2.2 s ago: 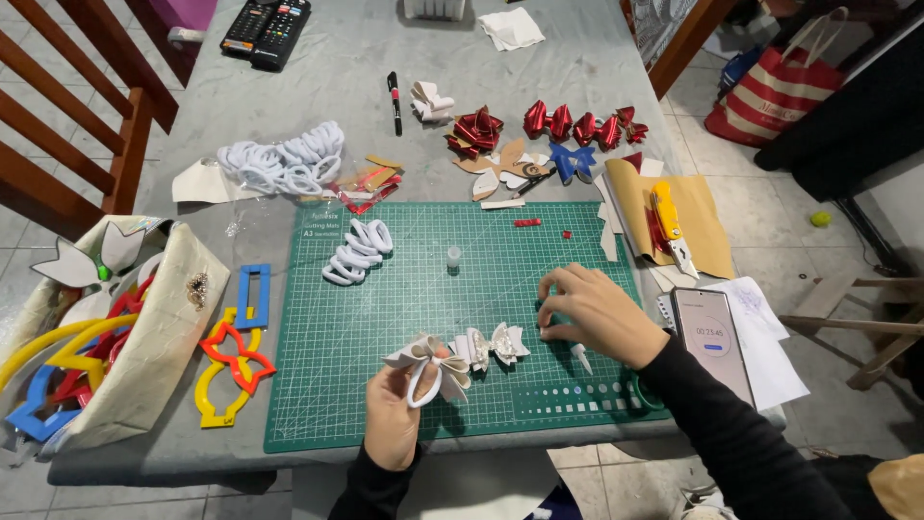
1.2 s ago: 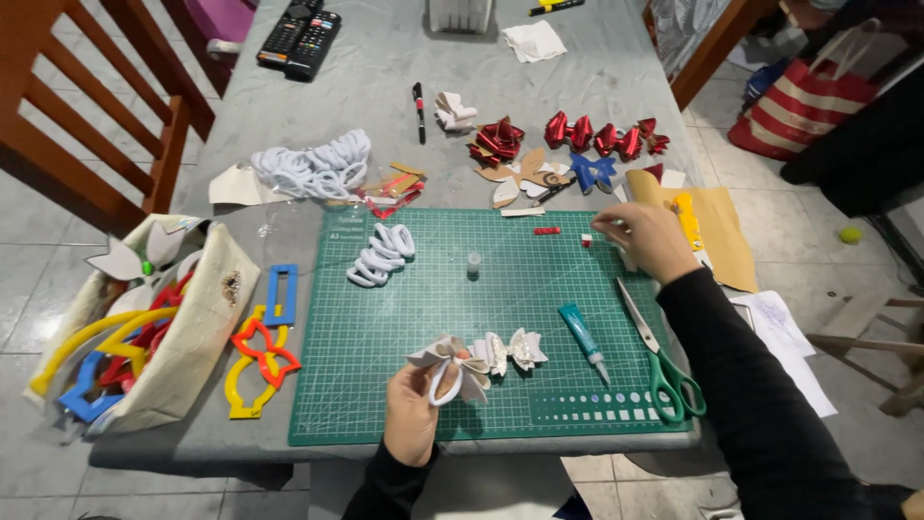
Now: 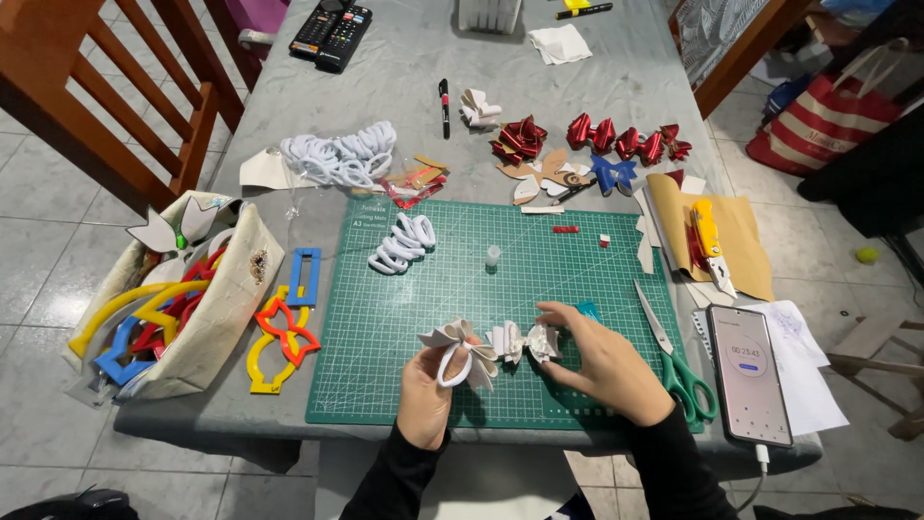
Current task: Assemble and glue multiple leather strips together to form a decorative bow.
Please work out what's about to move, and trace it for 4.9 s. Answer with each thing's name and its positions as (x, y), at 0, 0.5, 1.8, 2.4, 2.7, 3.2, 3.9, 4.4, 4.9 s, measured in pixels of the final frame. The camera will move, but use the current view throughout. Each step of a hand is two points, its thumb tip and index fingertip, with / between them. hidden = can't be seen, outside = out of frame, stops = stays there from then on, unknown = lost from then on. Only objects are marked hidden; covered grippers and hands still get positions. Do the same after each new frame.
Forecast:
white leather bow: (524, 342) (567, 340) (496, 361) stops
left hand: (465, 348)/(477, 341) (462, 349)/(474, 342) (446, 350)/(457, 344) (451, 355)/(460, 344) (458, 356)/(460, 339) (462, 355)/(461, 334) (454, 352)/(459, 337) stops
right hand: (541, 366)/(540, 306) (567, 360)/(580, 281) (517, 366)/(516, 338) (472, 387)/(478, 336) (439, 407)/(455, 375) (455, 432)/(453, 423) (478, 399)/(474, 368) (460, 381)/(471, 328) (462, 378)/(474, 334)

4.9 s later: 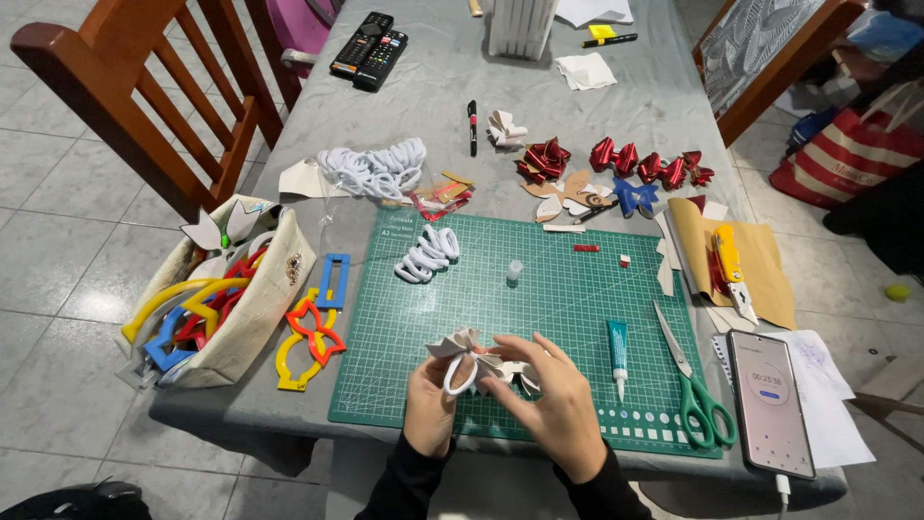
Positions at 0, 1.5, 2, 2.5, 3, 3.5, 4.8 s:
right hand: (485, 382)/(498, 340) (568, 385)/(561, 401) (578, 383)/(561, 410) stops

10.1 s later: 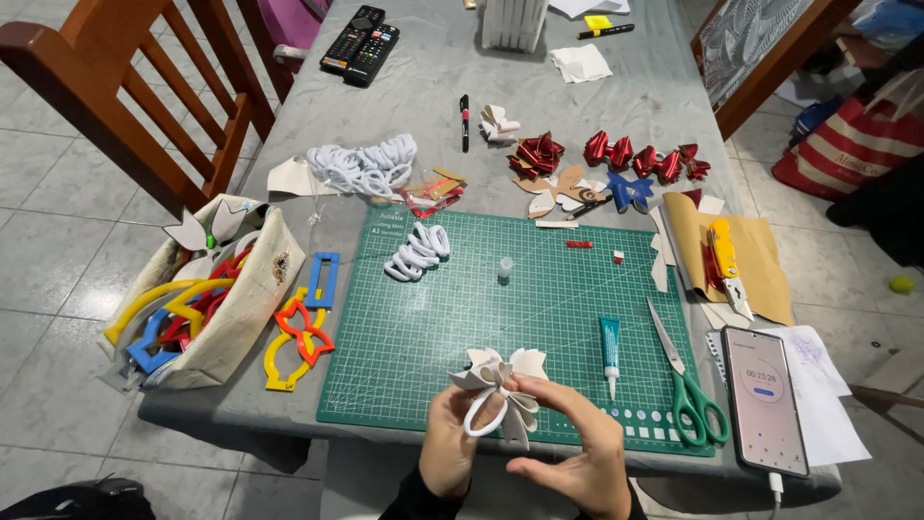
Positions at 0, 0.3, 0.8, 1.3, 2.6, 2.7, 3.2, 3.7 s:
right hand: (501, 463)/(522, 383) (506, 429)/(518, 383) (512, 420)/(523, 396) (512, 419)/(524, 401) (519, 417)/(529, 400) (519, 416)/(530, 399) (529, 415)/(539, 397) (528, 415)/(539, 397)

